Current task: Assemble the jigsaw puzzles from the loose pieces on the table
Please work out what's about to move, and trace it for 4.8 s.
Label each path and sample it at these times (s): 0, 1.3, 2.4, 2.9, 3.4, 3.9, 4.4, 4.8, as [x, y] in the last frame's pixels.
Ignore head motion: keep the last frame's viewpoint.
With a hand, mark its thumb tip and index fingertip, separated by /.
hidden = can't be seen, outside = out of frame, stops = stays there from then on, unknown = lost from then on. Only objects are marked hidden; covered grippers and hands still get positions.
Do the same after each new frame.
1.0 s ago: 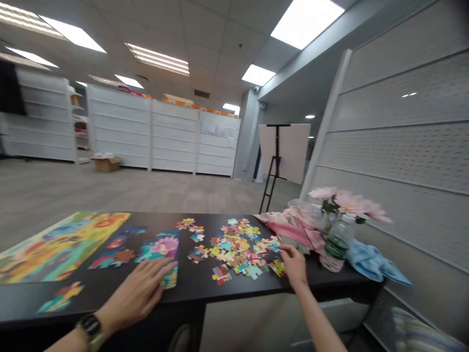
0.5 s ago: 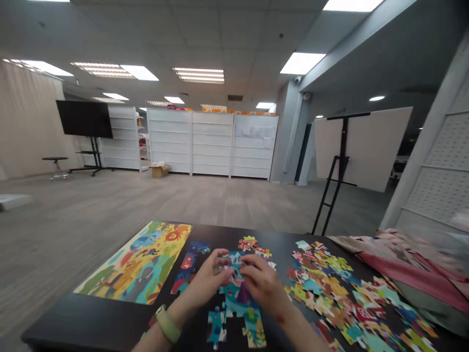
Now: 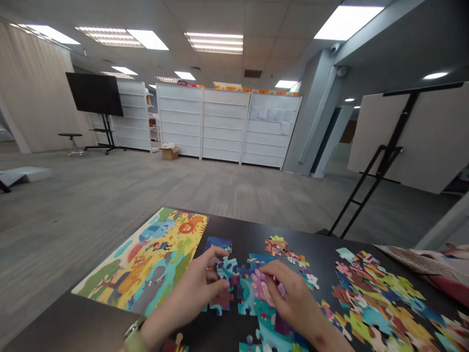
blue leaf-patterned puzzle piece: [228, 271] outside outside outside outside outside outside outside
brown puzzle piece with purple edge: [221, 299] [221, 299] [214, 330] [212, 332] [212, 332] [216, 332] [218, 335] [220, 340]
teal and white puzzle piece: [252, 345] [252, 345] [252, 345] [252, 345] [252, 345] [252, 345] outside outside
left hand: [227, 285]/[227, 261] outside/[213, 350] outside outside outside outside/[204, 351] outside outside
right hand: [270, 278]/[259, 277] [277, 268]/[269, 271] outside/[211, 342] outside [220, 345]/[209, 350] [252, 299]/[230, 295] outside outside

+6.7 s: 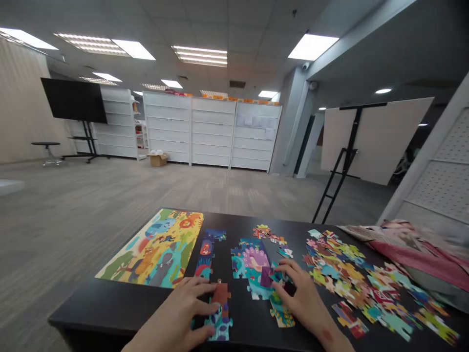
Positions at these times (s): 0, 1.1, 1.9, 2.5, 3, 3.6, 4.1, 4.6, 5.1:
blue leaf-patterned puzzle piece: [219, 324] [223, 325] [218, 324] [223, 320] [218, 322] [218, 325] [219, 320] [216, 317] [214, 314]
left hand: [208, 334]/[223, 318] [219, 344]/[226, 328] [220, 338]/[218, 320] [218, 332]/[221, 330] [215, 342]/[219, 321] [218, 329]/[219, 330] [214, 340]/[223, 320] [180, 304]/[195, 289] [174, 311]/[189, 290]
right hand: [276, 282]/[274, 276] [286, 287]/[273, 276] [284, 285]/[272, 280] [285, 283]/[273, 281] [284, 283]/[273, 281] [283, 283]/[272, 281] [282, 281]/[272, 279] [226, 327]/[214, 313] [217, 318]/[208, 316]

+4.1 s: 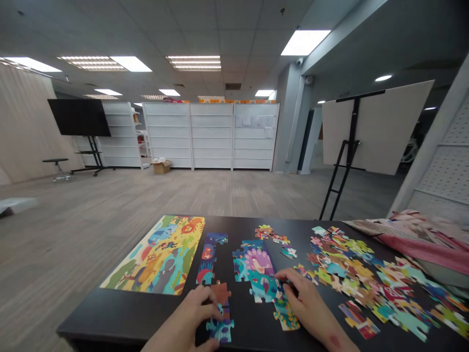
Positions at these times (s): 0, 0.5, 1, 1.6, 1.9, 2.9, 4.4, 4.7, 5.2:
green, yellow and orange puzzle piece: hidden [188, 319] [188, 318] [187, 319] [188, 318] [202, 312] [182, 307] stops
left hand: [216, 346]/[225, 325] [181, 311]/[196, 295] [176, 318]/[190, 296] [182, 350]/[192, 307] [179, 341]/[190, 310] [201, 321]/[214, 313] [174, 294]/[185, 294] [164, 288]/[175, 285] [200, 349]/[211, 330]
right hand: [285, 282]/[275, 281] [228, 332]/[215, 319] [218, 323]/[210, 322] [221, 324]/[212, 321] [226, 325]/[214, 324] [234, 337]/[222, 330] [223, 340]/[217, 314] [228, 326]/[215, 311] outside/[212, 317]

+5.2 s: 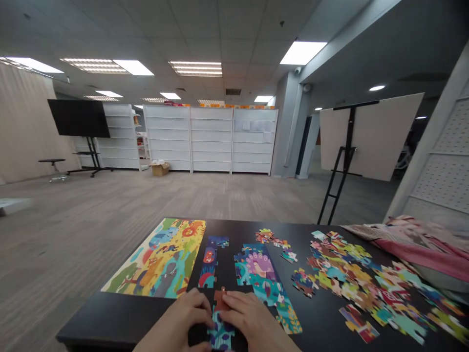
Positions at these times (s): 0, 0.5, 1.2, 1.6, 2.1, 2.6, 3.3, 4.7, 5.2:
blue leaf-patterned puzzle piece: [221, 334] [221, 327] [220, 338] [222, 330] [221, 330] [222, 331] [220, 322] hidden hidden
green, yellow and orange puzzle piece: [185, 311] [185, 312] [230, 310] [238, 326] [240, 328] [240, 328] [239, 323] stops
left hand: outside/[214, 334] [173, 342]/[194, 298] [230, 310]/[224, 313] outside/[226, 316] outside/[225, 318] outside/[227, 316] [201, 283]/[213, 263] [213, 277]/[218, 261] unknown
right hand: outside/[215, 320] outside/[218, 315] [231, 322]/[226, 293] [244, 324]/[235, 316] [244, 335]/[236, 326] [242, 333]/[232, 327] [246, 316]/[237, 307] [301, 266]/[287, 258] [323, 303]/[312, 284]

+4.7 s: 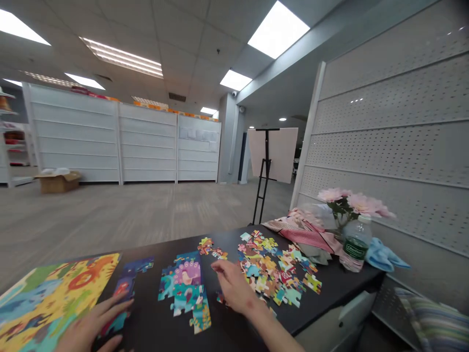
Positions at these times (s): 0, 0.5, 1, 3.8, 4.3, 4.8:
brown puzzle piece with purple edge: [126, 350] outside outside outside stops
reddish-brown puzzle piece: hidden hidden hidden [239, 262] [176, 274] [136, 292]
right hand: [221, 276]/[210, 271] [238, 306]/[231, 289] [233, 299]/[233, 291] [241, 270]/[237, 261] [178, 269]/[173, 264] [139, 290]/[132, 291]

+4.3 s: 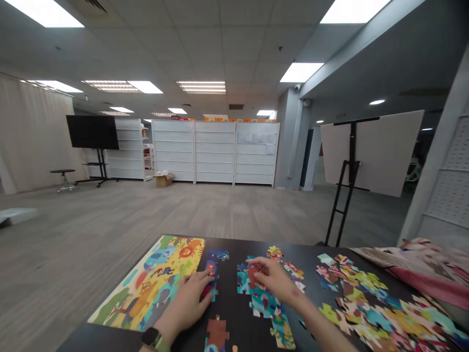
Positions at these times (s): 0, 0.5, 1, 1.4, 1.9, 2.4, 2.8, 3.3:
reddish-brown puzzle piece: [253, 277] [219, 278] stops
left hand: [208, 294]/[216, 280] [202, 300]/[211, 284] [201, 300]/[211, 284] [198, 288]/[210, 275] [199, 282]/[210, 273] [215, 285]/[216, 278] stops
right hand: [255, 273]/[250, 266] [221, 278]/[217, 277] [221, 275]/[217, 273] [262, 264]/[253, 266] [275, 262]/[264, 254] [262, 285]/[251, 283] [263, 293]/[250, 287] outside

